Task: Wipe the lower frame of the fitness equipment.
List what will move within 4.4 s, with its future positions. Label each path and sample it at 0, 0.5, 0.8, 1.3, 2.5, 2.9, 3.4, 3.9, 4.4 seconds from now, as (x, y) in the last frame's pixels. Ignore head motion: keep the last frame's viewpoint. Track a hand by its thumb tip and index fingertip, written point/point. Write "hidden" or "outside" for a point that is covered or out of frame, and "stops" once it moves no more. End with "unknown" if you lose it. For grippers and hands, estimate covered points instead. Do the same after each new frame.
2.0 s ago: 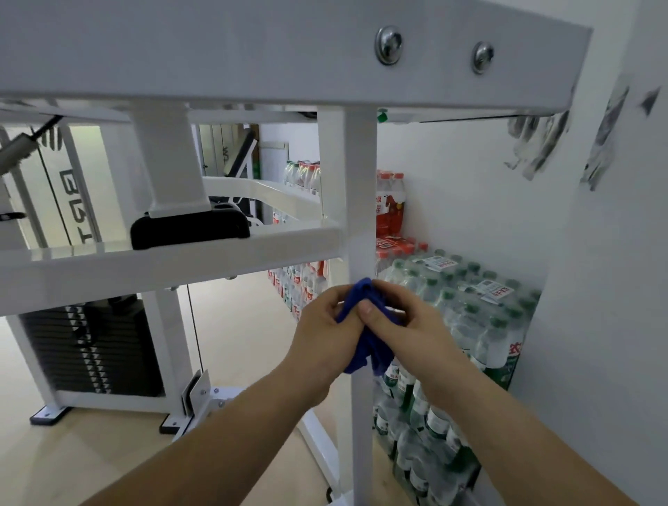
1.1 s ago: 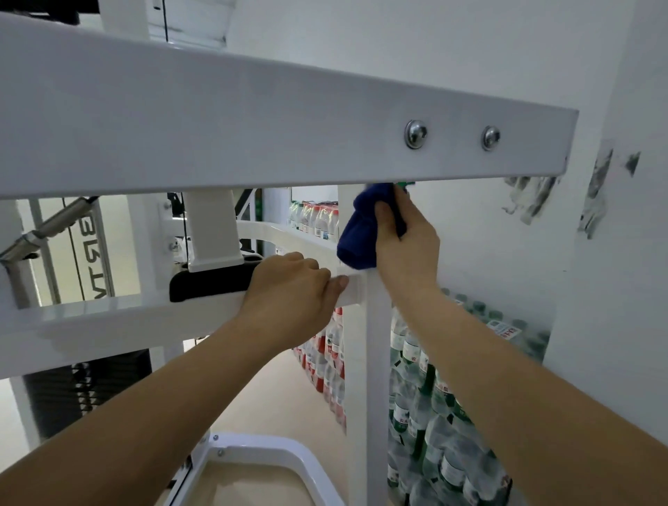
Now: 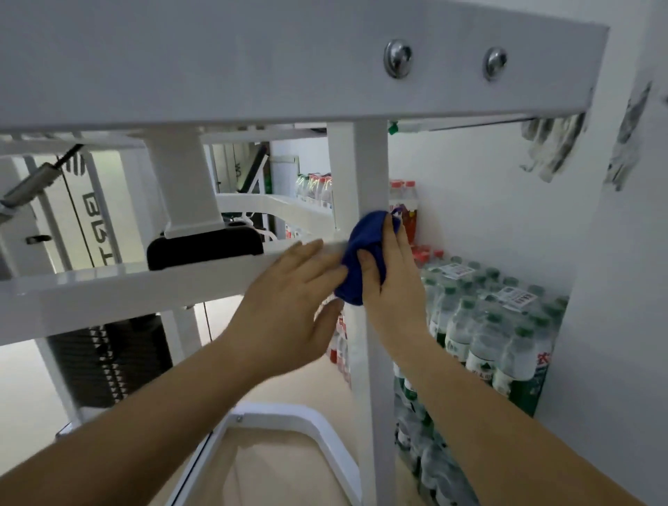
blue cleaning cloth: (364, 256) (369, 329) (377, 408) (377, 482) outside outside outside outside outside
left hand: (331, 299)/(344, 272) (322, 408)/(330, 397) (330, 442)/(338, 431) (330, 488)/(343, 479) outside outside outside outside outside
right hand: (363, 250)/(387, 212) (364, 331)/(389, 296) (369, 410)/(398, 375) (374, 482)/(393, 459) outside outside outside outside outside

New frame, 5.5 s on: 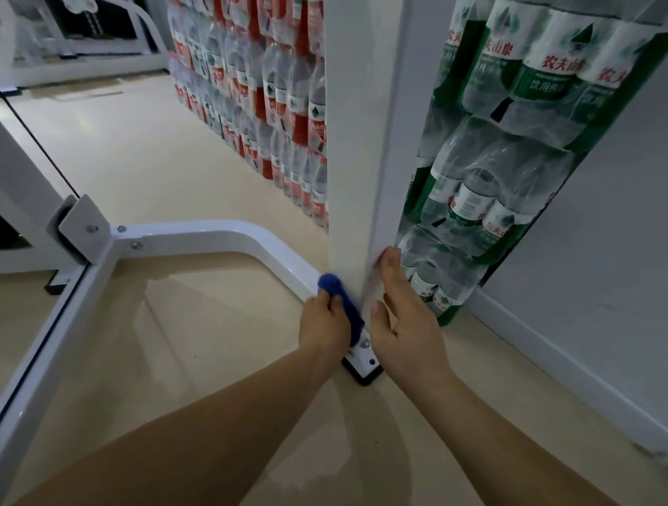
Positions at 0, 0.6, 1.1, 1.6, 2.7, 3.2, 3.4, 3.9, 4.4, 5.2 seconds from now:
blue cleaning cloth: (342, 306) (344, 308) (345, 323) (336, 234) (362, 53) outside outside hidden hidden (347, 242)
left hand: (334, 299)/(339, 306) (332, 292)/(327, 277) (339, 308)/(340, 295) (333, 216)/(346, 193) (358, 4)/outside outside outside unknown
right hand: (380, 302)/(391, 248) (375, 293)/(387, 249) (377, 292)/(389, 247) (388, 281)/(384, 248) outside unknown

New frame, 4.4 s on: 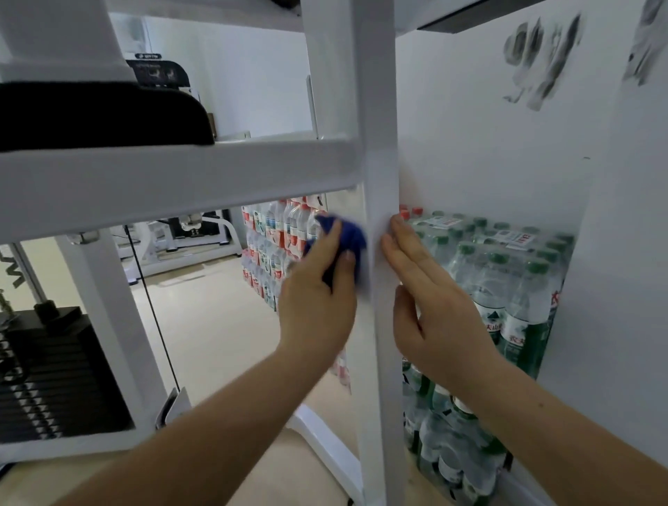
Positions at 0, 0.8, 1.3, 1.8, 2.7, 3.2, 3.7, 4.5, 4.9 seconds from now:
blue cleaning cloth: (340, 248) (367, 454) outside outside outside outside outside outside outside
left hand: (347, 253)/(343, 216) (364, 448)/(363, 416) outside outside outside outside outside outside outside
right hand: (405, 287)/(389, 234) (396, 454)/(397, 406) outside outside outside outside outside outside outside

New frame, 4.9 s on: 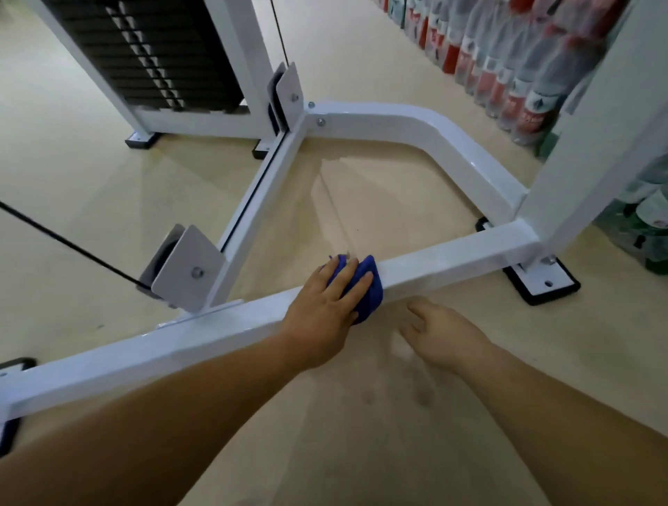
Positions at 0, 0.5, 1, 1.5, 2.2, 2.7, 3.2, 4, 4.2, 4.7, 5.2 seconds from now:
blue cleaning cloth: (356, 285) (304, 299) (261, 317) (291, 301) (399, 342) (459, 334) (495, 275) (470, 272) (489, 261) (456, 273) (392, 296)
left hand: (354, 310)/(363, 271) (307, 325)/(313, 284) (259, 348)/(270, 309) (292, 309)/(292, 286) (394, 316)/(408, 307) (439, 308)/(435, 285) (401, 370)/(399, 318) (398, 379)/(394, 334) (398, 381)/(393, 337) (399, 372)/(400, 319) (351, 359)/(362, 344)
right hand: (403, 323)/(406, 305) (322, 340)/(330, 348) (293, 361)/(312, 371) (366, 344)/(375, 355) (406, 281)/(385, 295) (461, 305)/(454, 307) (514, 251)/(509, 255) (458, 255)/(492, 256) (498, 240)/(533, 257) (443, 250)/(478, 265) (362, 285)/(404, 280)

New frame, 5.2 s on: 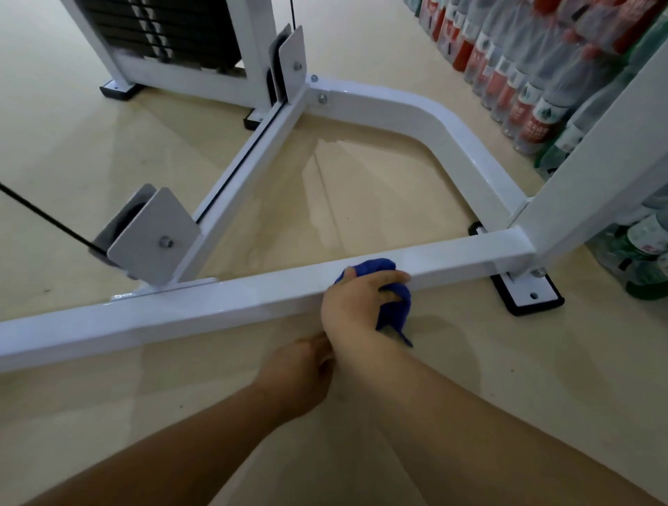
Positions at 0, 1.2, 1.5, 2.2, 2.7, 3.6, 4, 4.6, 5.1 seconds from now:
blue cleaning cloth: (380, 292) (502, 269) (493, 265) (492, 270) (480, 277) (427, 290) (374, 302) (244, 325) (228, 327)
left hand: (329, 355)/(342, 340) (367, 381)/(366, 327) (363, 387)/(361, 342) (365, 381)/(366, 327) (361, 391)/(356, 352) (279, 422)/(286, 366) (220, 462)/(214, 395) (143, 410)/(144, 364) (106, 425)/(107, 381)
right hand: (350, 277)/(395, 276) (487, 254)/(530, 251) (491, 252)/(535, 244) (481, 250)/(524, 245) (462, 254)/(509, 254) (407, 258)/(456, 275) (347, 265)/(399, 284) (200, 301)/(256, 290) (194, 309)/(243, 302)

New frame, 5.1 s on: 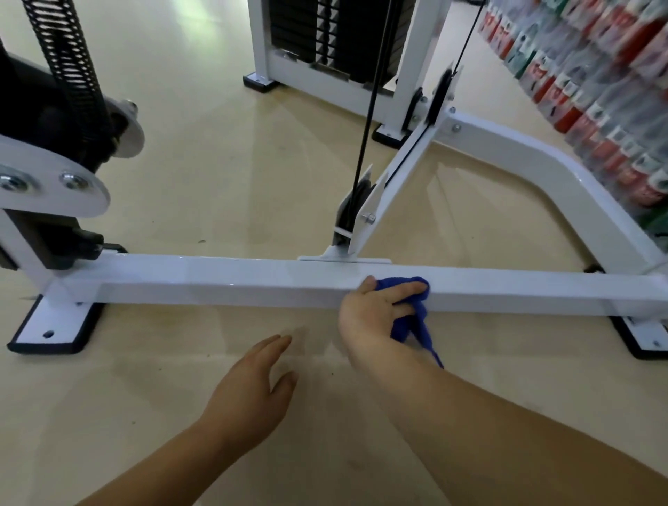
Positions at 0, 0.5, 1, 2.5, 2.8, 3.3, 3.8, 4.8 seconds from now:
blue cleaning cloth: (403, 307) (315, 321) (325, 282) (139, 281) (145, 285) (143, 335) (162, 301) (220, 306)
left hand: (294, 370)/(290, 331) (312, 323)/(316, 308) (377, 320)/(368, 270) (164, 299)/(176, 266) (160, 304)/(173, 262) (101, 327)/(95, 308) (118, 287)/(112, 280) (195, 293)/(180, 284)
right hand: (378, 283)/(415, 287) (344, 292)/(324, 304) (369, 356)/(357, 341) (215, 390)/(239, 331) (235, 371)/(251, 333) (217, 359)/(233, 328) (214, 388)/(223, 334) (261, 348)/(270, 331)

